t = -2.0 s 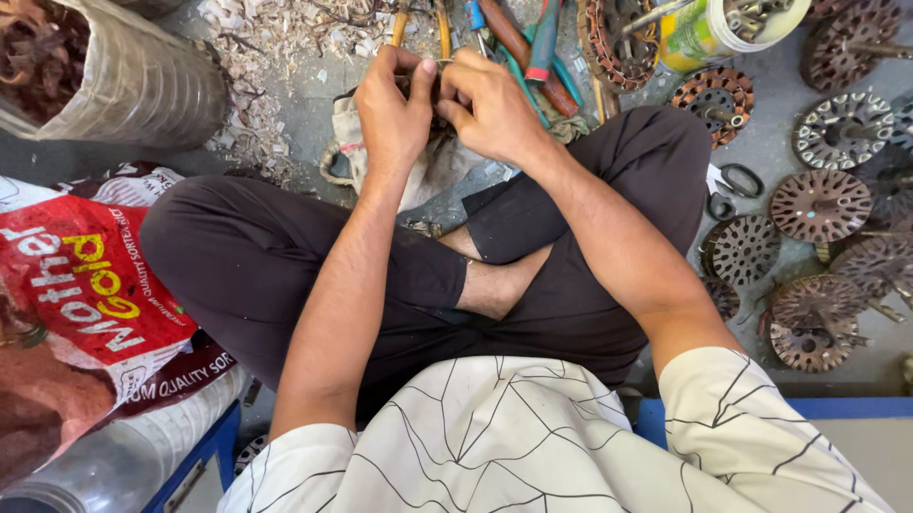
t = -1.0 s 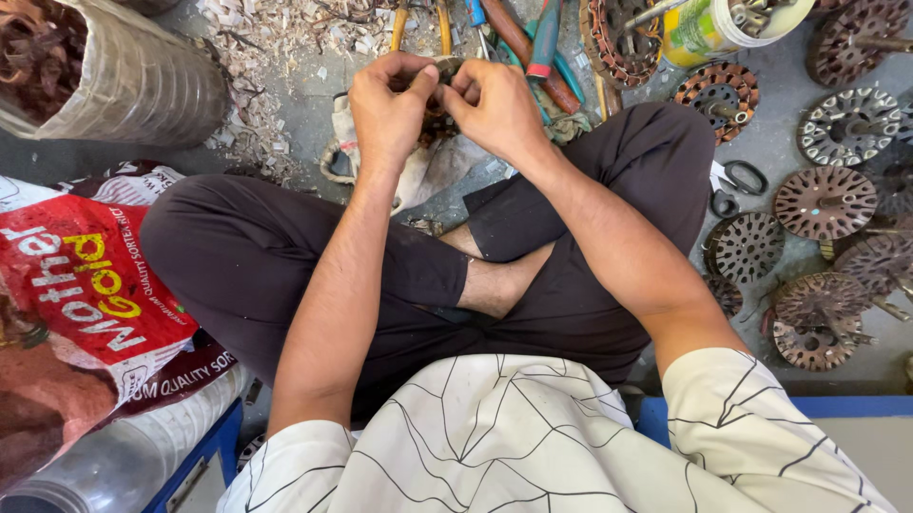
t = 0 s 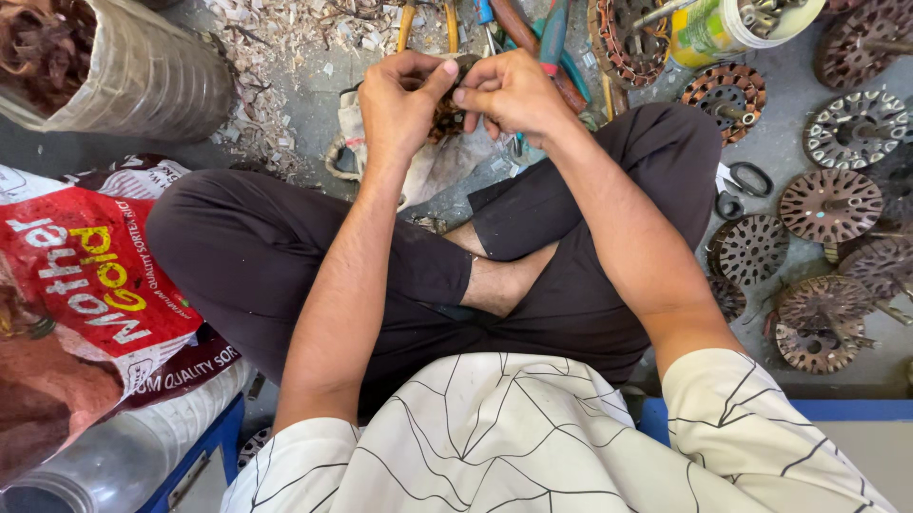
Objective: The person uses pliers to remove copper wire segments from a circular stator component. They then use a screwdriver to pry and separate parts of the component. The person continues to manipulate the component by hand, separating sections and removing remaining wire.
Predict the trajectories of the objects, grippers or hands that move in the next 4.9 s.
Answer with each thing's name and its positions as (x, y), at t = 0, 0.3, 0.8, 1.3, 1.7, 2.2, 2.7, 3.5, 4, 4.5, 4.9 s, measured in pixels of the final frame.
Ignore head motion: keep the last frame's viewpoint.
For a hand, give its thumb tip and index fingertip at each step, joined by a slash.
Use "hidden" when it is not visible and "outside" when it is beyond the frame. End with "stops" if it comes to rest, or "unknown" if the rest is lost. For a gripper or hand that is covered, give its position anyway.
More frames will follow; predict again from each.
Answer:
round slotted metal stator: (449, 97) (447, 90) (444, 89) (445, 92) (425, 109) (437, 99) (443, 107) (437, 98) (437, 106) (436, 97) (442, 97)
bunch of copper wire scraps: hidden hidden hidden (506, 60) (485, 87) hidden hidden (487, 118) (490, 123) (493, 129) (506, 69)
left hand: (449, 65)/(442, 67) (433, 52)/(423, 58) (427, 65)/(426, 55) (425, 69)/(430, 51) (412, 73)/(422, 53) (420, 46)/(410, 59) (428, 50)/(416, 61) (424, 53)/(415, 63) (431, 68)/(428, 67) (411, 50)/(408, 53) (420, 88)/(421, 59)
right hand: (458, 95)/(462, 103) (484, 57)/(485, 61) (452, 93)/(454, 77) (498, 63)/(499, 33) (443, 99)/(451, 85) (439, 94)/(438, 85) (445, 99)/(445, 93) (453, 85)/(473, 101) (437, 105)/(443, 118) (456, 96)/(462, 111) (522, 59)/(492, 49)

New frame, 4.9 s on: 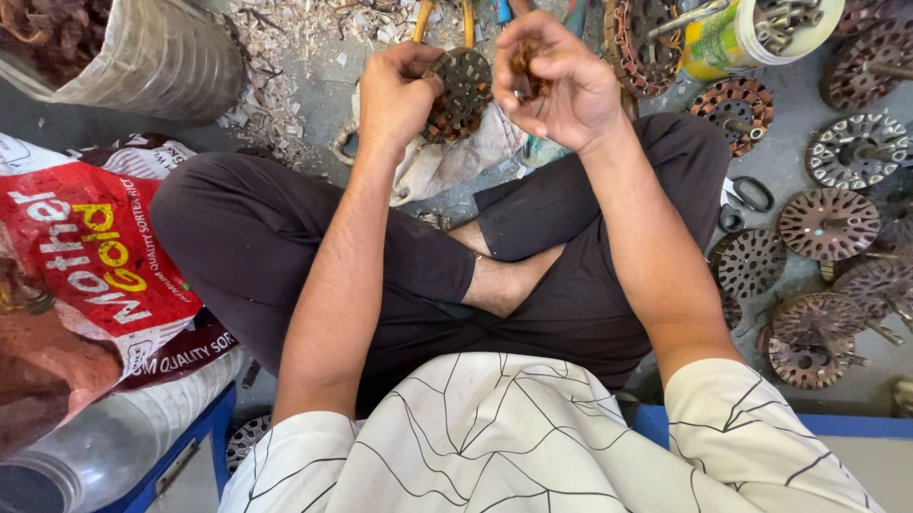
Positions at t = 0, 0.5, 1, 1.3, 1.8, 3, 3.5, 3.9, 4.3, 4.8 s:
round slotted metal stator: (456, 94) (453, 93) (464, 93) (467, 89) (461, 89) (436, 96) (456, 100) (451, 84) (462, 81) (466, 74)
bunch of copper wire scraps: (526, 68) (476, 105) (496, 95) (510, 88) (536, 75) (494, 117) (518, 88) (491, 81) (492, 88) (494, 96)
left hand: (435, 83)/(438, 54) (435, 72)/(440, 52) (454, 61)/(436, 80) (458, 52)/(437, 78) (435, 63)/(423, 68) (422, 48)/(413, 52) (451, 90)/(444, 71) (446, 56)/(430, 60) (455, 63)/(443, 55) (451, 55)/(443, 47)
right hand: (544, 59)/(514, 47) (439, 110)/(457, 111) (459, 95)/(473, 102) (463, 90)/(475, 94) (531, 44)/(516, 58) (467, 83)/(479, 100) (508, 55)/(524, 66) (455, 88)/(468, 86) (461, 63)/(478, 73) (470, 62)/(472, 73)

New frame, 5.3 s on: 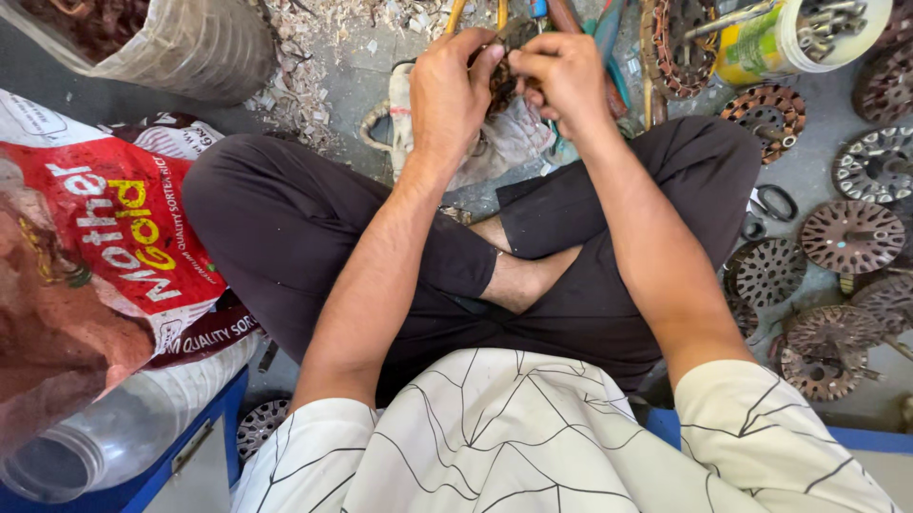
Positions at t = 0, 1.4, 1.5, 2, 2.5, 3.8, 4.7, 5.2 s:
bunch of copper wire scraps: hidden hidden (530, 92) (571, 66) (523, 106) (525, 77) (560, 72) (585, 68)
left hand: (495, 48)/(489, 37) (489, 60)/(491, 31) (475, 57)/(480, 28) (478, 58)/(478, 14) (476, 51)/(488, 28) (497, 55)/(492, 17) (481, 43)/(483, 15) (478, 39)/(474, 16)
right hand: (511, 53)/(512, 64) (504, 51)/(509, 71) (516, 57)/(514, 82) (603, 17)/(555, 29) (500, 72)/(501, 91) (498, 80)/(506, 82) (494, 78)/(505, 79) (603, 40)/(570, 39)

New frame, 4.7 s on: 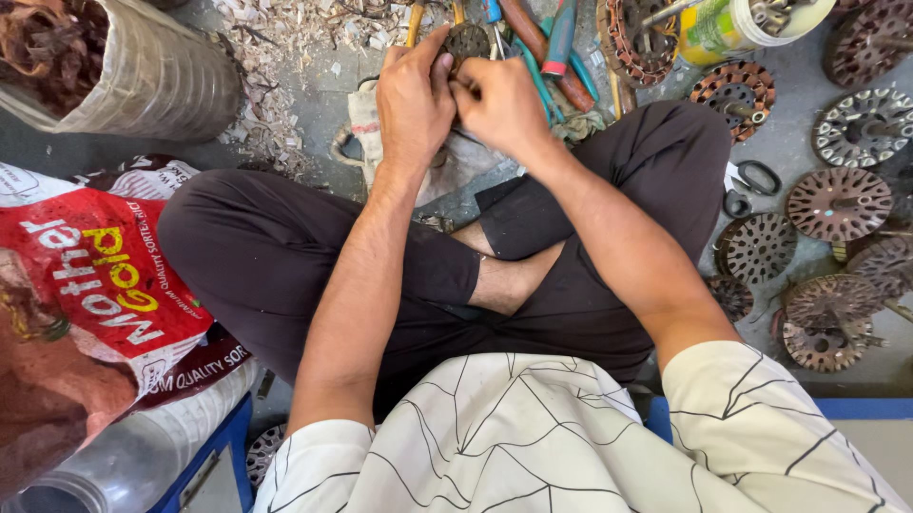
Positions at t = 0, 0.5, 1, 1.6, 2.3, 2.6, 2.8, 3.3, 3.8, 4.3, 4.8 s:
round slotted metal stator: (459, 66) (452, 72) (453, 72) (455, 77) (461, 64) (470, 52) (474, 58) (471, 46) stops
bunch of copper wire scraps: (514, 76) (536, 71) (492, 109) (526, 72) (507, 65) (513, 56) (519, 56) (510, 50) (497, 55) (503, 55) (509, 54)
left hand: (437, 55)/(436, 27) (433, 52)/(426, 29) (438, 55)/(428, 34) (466, 74)/(450, 37) (435, 107)/(451, 20) (414, 105)/(403, 51) (462, 90)/(454, 31) (465, 84)/(459, 39) (454, 82)/(443, 36) (465, 82)/(451, 45) (459, 83)/(455, 44)
right hand: (454, 87)/(465, 87) (549, 41)/(516, 44) (464, 76)/(473, 85) (526, 32)/(508, 54) (461, 75)/(472, 64) (480, 59)/(487, 56) (488, 53)/(493, 53) (480, 49)/(486, 50) (469, 48)/(482, 52) (482, 53)/(493, 50) (484, 56)/(497, 56)

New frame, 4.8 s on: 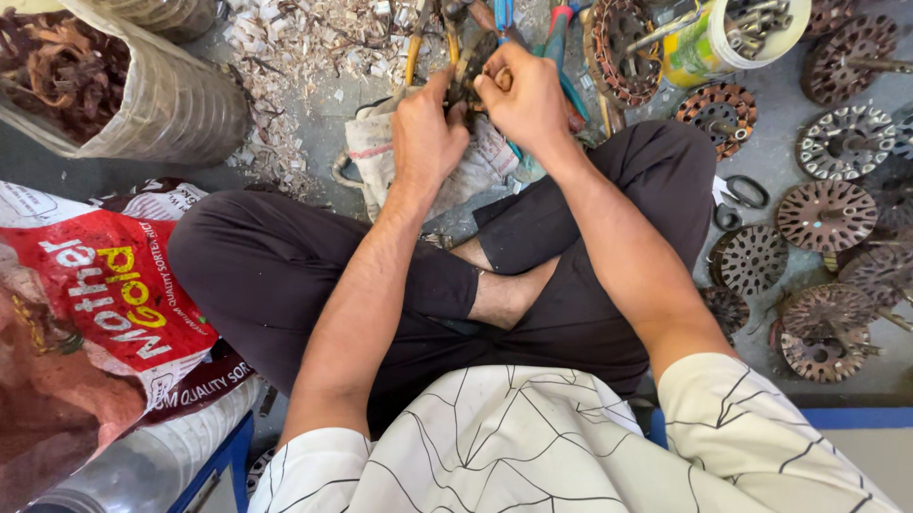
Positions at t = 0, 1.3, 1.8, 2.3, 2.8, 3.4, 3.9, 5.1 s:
round slotted metal stator: (468, 77) (435, 60) (425, 42) (442, 107) (454, 109) (451, 104) (446, 107) (455, 101)
bunch of copper wire scraps: (502, 80) (503, 134) hidden hidden hidden hidden hidden hidden
left hand: (456, 107)/(451, 71) (415, 78)/(398, 54) (406, 71)/(382, 46) (428, 114)/(426, 85) (442, 118)/(445, 90) (440, 102)/(438, 83) (428, 96)/(424, 74) (441, 90)/(439, 73)
right hand: (479, 82)/(491, 82) (482, 164)/(483, 160) (465, 143)/(448, 136) (478, 119)/(471, 113) (449, 106)/(463, 123) (460, 113)/(463, 118) (465, 115)/(462, 127) (458, 94)/(471, 98)

